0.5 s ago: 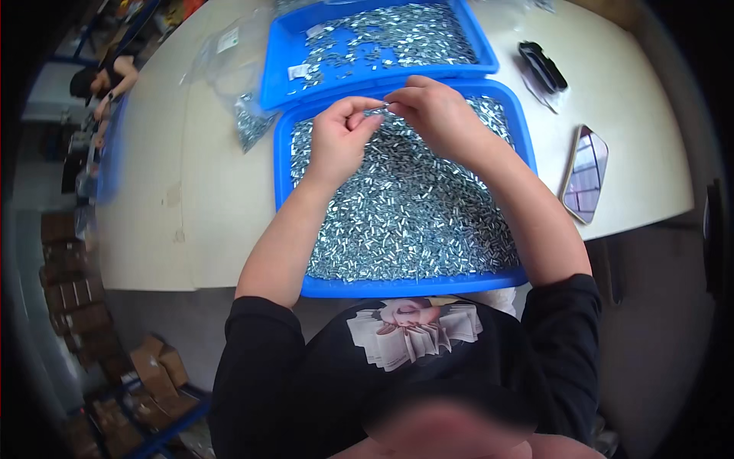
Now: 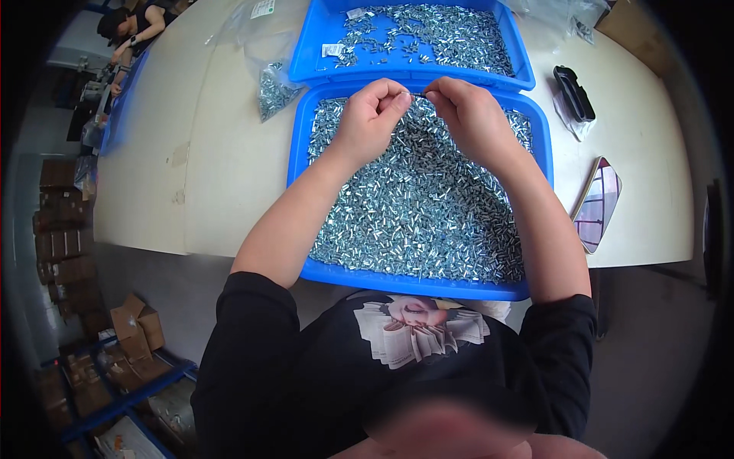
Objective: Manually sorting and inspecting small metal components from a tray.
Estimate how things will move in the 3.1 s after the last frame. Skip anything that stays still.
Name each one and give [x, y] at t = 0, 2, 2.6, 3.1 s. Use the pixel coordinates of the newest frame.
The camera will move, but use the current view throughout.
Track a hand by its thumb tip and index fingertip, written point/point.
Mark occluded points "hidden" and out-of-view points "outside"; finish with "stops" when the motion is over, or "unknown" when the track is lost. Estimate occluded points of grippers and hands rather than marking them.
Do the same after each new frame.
black pin gauge tool: [424, 94] [440, 97] stops
left hand: [407, 96]/[407, 102] [386, 88]/[399, 98] [395, 92]/[409, 96] [405, 99]/[404, 85]

